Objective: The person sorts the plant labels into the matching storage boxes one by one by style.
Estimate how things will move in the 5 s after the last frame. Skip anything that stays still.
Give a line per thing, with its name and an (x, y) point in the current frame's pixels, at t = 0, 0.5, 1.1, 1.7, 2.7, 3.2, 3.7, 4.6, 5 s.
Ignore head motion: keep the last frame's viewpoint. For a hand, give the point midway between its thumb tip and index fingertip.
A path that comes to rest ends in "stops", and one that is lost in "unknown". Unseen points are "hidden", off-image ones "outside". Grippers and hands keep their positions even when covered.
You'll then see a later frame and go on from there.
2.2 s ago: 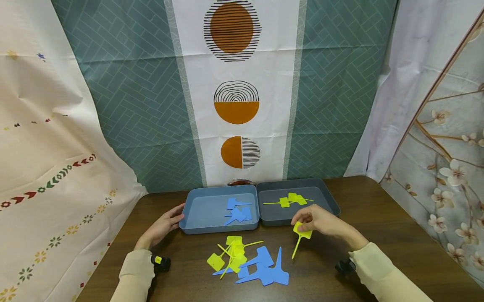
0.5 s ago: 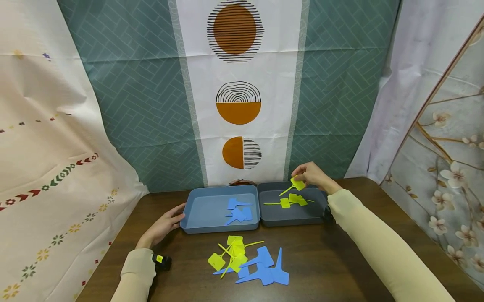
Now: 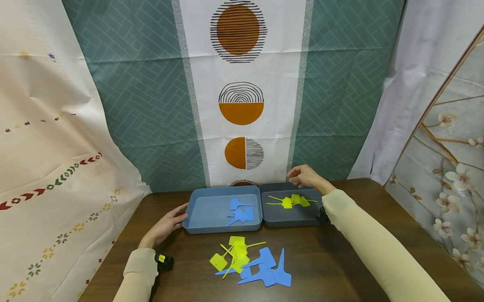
blue T-shaped plant label: (266, 258) (266, 258) (266, 258) (266, 258) (266, 258) (266, 258) (266, 257) (269, 252) (268, 247)
right hand: (286, 178) (286, 182) (287, 196) (279, 217) (263, 249) (260, 261) (259, 260) (264, 250) (263, 242)

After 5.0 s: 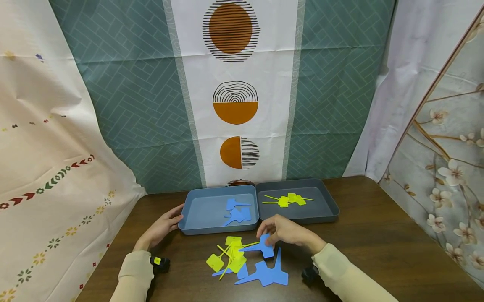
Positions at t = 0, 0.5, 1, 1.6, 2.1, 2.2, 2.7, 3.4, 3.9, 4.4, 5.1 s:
blue T-shaped plant label: (265, 247) (264, 228) (256, 205) (243, 194) (241, 196) (240, 197) (235, 215) stops
right hand: (259, 242) (260, 224) (252, 201) (239, 190) (235, 192) (234, 192) (230, 189) (235, 194) (241, 201) (250, 213) (256, 231)

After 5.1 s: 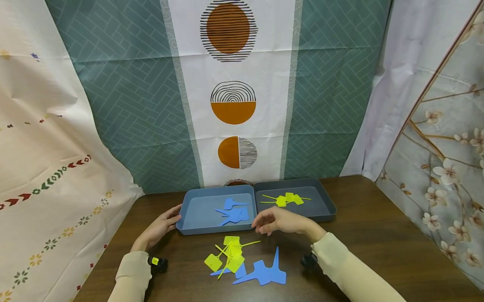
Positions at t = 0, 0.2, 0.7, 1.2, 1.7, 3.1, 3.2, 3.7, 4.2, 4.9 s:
blue T-shaped plant label: (260, 273) (260, 273) (260, 273) (260, 273) (260, 272) (258, 260) (258, 256) (259, 239) (260, 233) (254, 204)
right hand: (254, 230) (254, 236) (254, 252) (253, 266) (254, 274) (253, 259) (252, 255) (255, 238) (255, 231) (250, 203)

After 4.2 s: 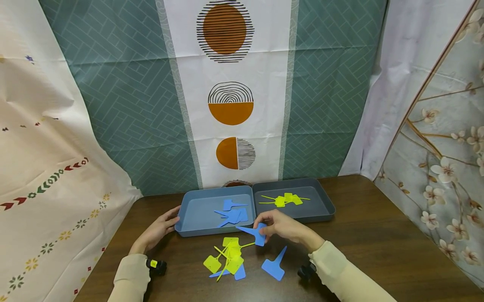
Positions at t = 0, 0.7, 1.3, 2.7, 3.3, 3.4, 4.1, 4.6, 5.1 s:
blue T-shaped plant label: (259, 234) (252, 205) (241, 194) (229, 196) (229, 214) stops
right hand: (254, 232) (248, 204) (237, 191) (224, 190) (225, 191) (225, 192) (233, 202) (246, 212) (251, 224)

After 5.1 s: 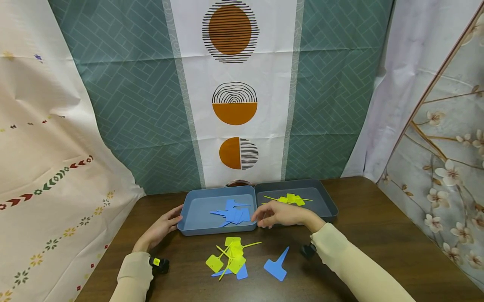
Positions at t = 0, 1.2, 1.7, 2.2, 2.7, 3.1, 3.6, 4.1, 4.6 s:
blue T-shaped plant label: (276, 268) (276, 268) (275, 266) (274, 261) (271, 255) (268, 250) (264, 241) (260, 234) (255, 230)
right hand: (254, 224) (268, 267) (271, 266) (267, 258) (264, 250) (262, 244) (261, 236) (258, 229) (253, 224)

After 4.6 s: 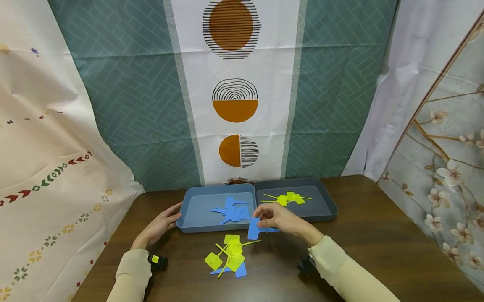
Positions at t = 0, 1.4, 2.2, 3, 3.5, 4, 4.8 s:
blue T-shaped plant label: (255, 229) (233, 187) (225, 191) (230, 204) stops
right hand: (253, 223) (232, 179) (223, 186) (219, 188) (225, 190) (228, 197) (232, 225)

